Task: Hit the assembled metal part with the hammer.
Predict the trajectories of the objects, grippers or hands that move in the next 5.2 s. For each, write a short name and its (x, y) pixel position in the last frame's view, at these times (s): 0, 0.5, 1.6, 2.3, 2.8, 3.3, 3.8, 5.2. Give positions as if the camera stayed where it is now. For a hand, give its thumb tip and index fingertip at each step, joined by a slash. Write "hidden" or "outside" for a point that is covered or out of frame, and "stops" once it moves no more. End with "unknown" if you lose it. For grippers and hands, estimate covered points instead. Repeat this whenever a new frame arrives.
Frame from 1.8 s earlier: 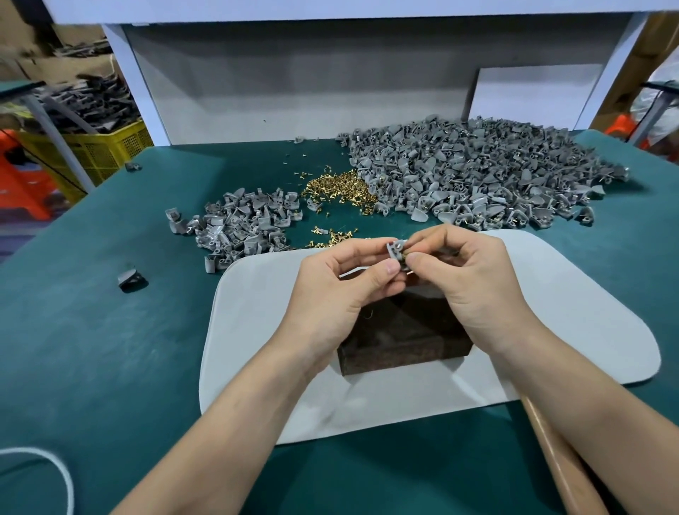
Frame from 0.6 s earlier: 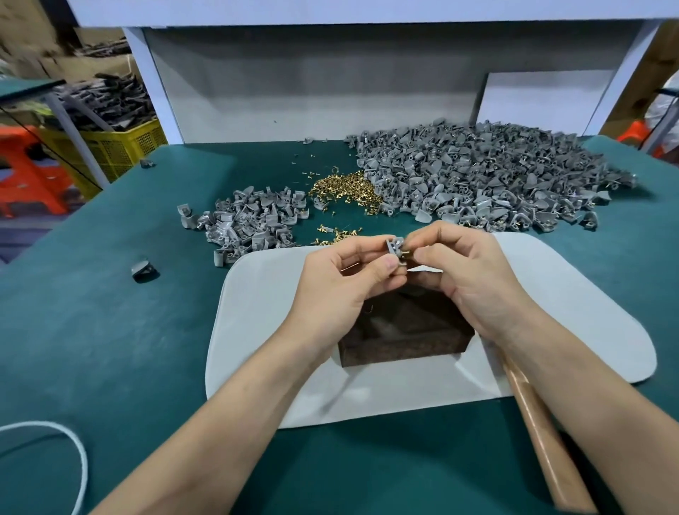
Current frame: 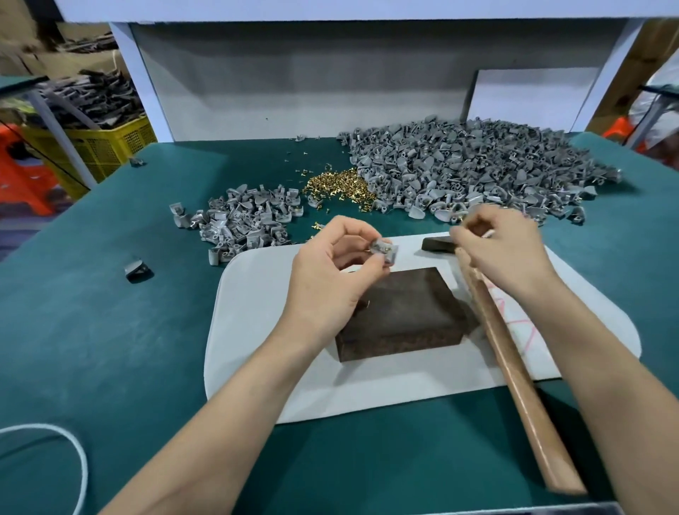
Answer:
wooden-handled hammer: (504, 350) (615, 331) (539, 403) (546, 373) (554, 390) (536, 350) (519, 341) (561, 331)
small gray metal part: (384, 251) (402, 289) (403, 287) (402, 287) (400, 285) (399, 281) (400, 279) (399, 291)
left hand: (387, 258)/(382, 244) (394, 286)/(392, 287) (388, 286)/(389, 286) (385, 286)/(387, 285) (389, 287)/(392, 287) (394, 283)/(394, 288) (392, 280)/(395, 285) (385, 291)/(386, 290)
right hand: (446, 230)/(454, 236) (495, 251)/(497, 269) (434, 235)/(449, 275) (425, 241)/(444, 282) (419, 241)/(441, 281) (454, 218)/(458, 241) (445, 238)/(447, 261) (421, 224)/(447, 262)

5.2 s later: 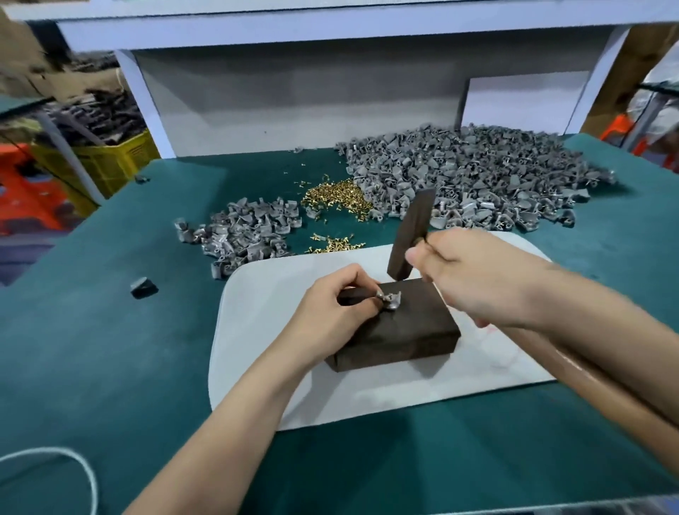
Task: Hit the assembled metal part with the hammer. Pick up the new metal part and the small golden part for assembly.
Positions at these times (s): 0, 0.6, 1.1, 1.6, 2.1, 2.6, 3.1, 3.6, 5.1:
wooden-handled hammer: (525, 340) (485, 374) (500, 316) (491, 308) (500, 313) (513, 302) (512, 307) (508, 309) (496, 366)
small gray metal part: (390, 301) (389, 301) (388, 275) (402, 281) (409, 295) hidden hidden hidden hidden
small gray metal part: hidden hidden hidden hidden hidden hidden (301, 205) (313, 226) (405, 247)
small golden pin: hidden hidden (388, 278) (401, 287) (408, 295) hidden hidden hidden hidden
left hand: (378, 301)/(378, 299) (378, 300)/(372, 301) (371, 276)/(372, 274) (382, 278)/(388, 278) (395, 300)/(400, 292) (302, 214)/(307, 196) (300, 209)/(304, 203) (324, 227)/(327, 227) (401, 236)/(406, 246)
right hand: (406, 238)/(431, 273) (399, 250)/(421, 281) (433, 223)/(435, 245) (441, 240)/(442, 255) (439, 240)/(441, 255) (440, 239)/(440, 255) (436, 240)/(439, 256) (435, 240)/(437, 257) (409, 245)/(414, 237)

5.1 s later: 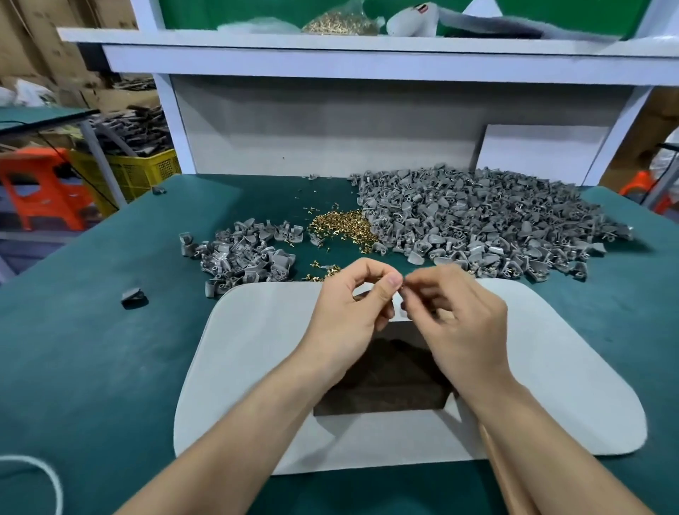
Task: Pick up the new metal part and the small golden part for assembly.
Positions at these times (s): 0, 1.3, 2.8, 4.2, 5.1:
left hand: (398, 275)/(402, 286) (409, 293)/(409, 256) (340, 238)/(333, 238) (399, 301)/(398, 280) (402, 305)/(406, 283)
right hand: (407, 285)/(412, 277) (414, 284)/(417, 293) (414, 299)/(422, 304) (407, 288)/(410, 296) (404, 290)/(407, 303)

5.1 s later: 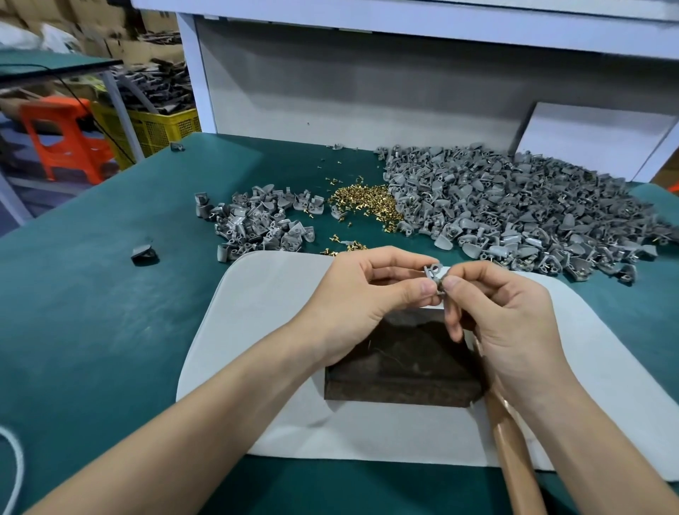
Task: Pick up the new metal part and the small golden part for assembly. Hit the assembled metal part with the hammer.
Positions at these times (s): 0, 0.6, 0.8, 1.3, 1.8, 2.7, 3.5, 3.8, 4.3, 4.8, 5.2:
wooden-handled hammer: (507, 435) (507, 435) (507, 435) (507, 435) (507, 435) (515, 423) (541, 493) (552, 488) (527, 475) (538, 441) (546, 443)
small gray metal part: (436, 275) (437, 278) (436, 279) (438, 277) (435, 275) (416, 311) (398, 328) stops
small golden pin: (440, 285) (441, 288) (441, 289) (443, 287) (444, 284) (421, 310) hidden hidden hidden hidden hidden
left hand: (434, 291)/(442, 267) (432, 294)/(441, 270) (432, 296)/(440, 273) (434, 294)/(439, 269) (435, 292)/(441, 270) (406, 309)/(413, 304) (383, 324)/(388, 321) (386, 324)/(389, 322) (385, 325)/(386, 326) (386, 323)/(388, 324) (388, 325)/(394, 327)
right hand: (437, 275)/(440, 289) (439, 279)/(441, 290) (437, 280)/(441, 291) (446, 279)/(439, 287) (463, 274)/(455, 286) (463, 310)/(489, 342) (417, 301)/(442, 320) (426, 280)/(462, 302) (406, 296)/(437, 317) (411, 284)/(442, 316) (426, 284)/(464, 316)

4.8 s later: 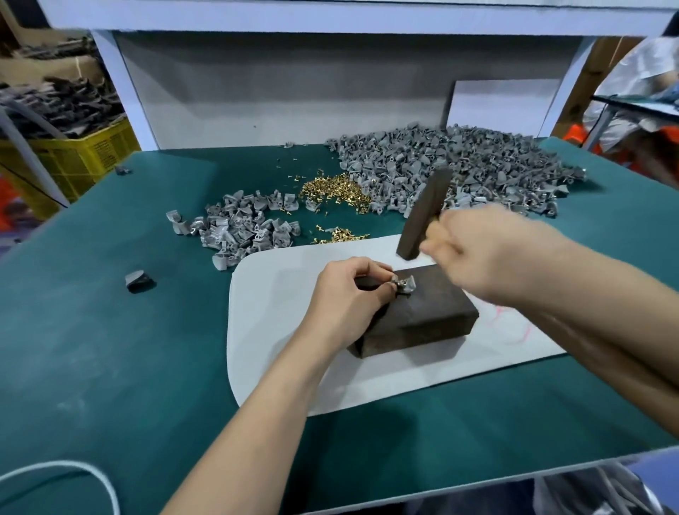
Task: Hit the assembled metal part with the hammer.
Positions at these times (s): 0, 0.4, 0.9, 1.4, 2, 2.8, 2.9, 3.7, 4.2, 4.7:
wooden-handled hammer: (536, 321) (540, 323) (554, 325) (542, 339) (539, 351) (510, 353) (511, 357) (517, 385) (531, 365) (556, 346)
left hand: (392, 285)/(396, 284) (394, 286)/(399, 286) (399, 282)/(404, 288) (388, 285)/(406, 272) (404, 288)/(413, 269) (416, 296)/(406, 283) (414, 300)/(407, 291) (416, 299)/(412, 293) (422, 287)/(417, 280) (414, 287)/(412, 286)
right hand: (413, 244)/(446, 261) (425, 241)/(460, 257) (462, 223)/(478, 248) (447, 253)/(481, 274) (442, 261)/(479, 282) (412, 283)/(420, 287) (408, 283)/(417, 287) (403, 275)/(405, 265) (412, 276)/(422, 277) (419, 275)/(422, 284)

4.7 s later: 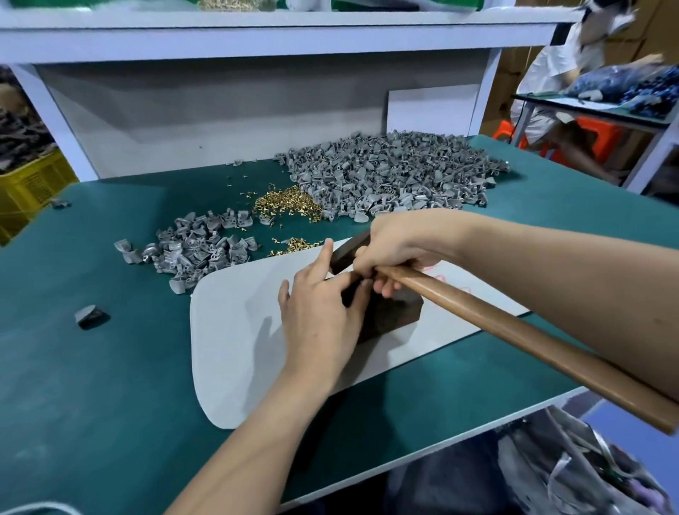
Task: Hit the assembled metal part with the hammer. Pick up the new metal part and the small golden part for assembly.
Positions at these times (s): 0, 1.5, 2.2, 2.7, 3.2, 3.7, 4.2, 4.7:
wooden-handled hammer: (483, 316) (464, 310) (472, 292) (465, 299) (454, 307) stops
small gray metal part: hidden (362, 293) (350, 282) (341, 277) (339, 274) (339, 270) (345, 262) (344, 267)
left hand: (364, 284)/(363, 283) (358, 284)/(361, 268) (341, 276)/(344, 274) (335, 272)/(340, 268) (334, 272)/(340, 266) (344, 271)/(340, 247) (351, 278)/(349, 247) (353, 284)/(347, 258)
right hand: (368, 272)/(371, 280) (360, 284)/(371, 281) (390, 245)/(398, 249) (334, 267)/(337, 272) (338, 273)/(338, 270) (344, 272)/(346, 272) (350, 268)/(353, 270) (349, 271)/(355, 274)

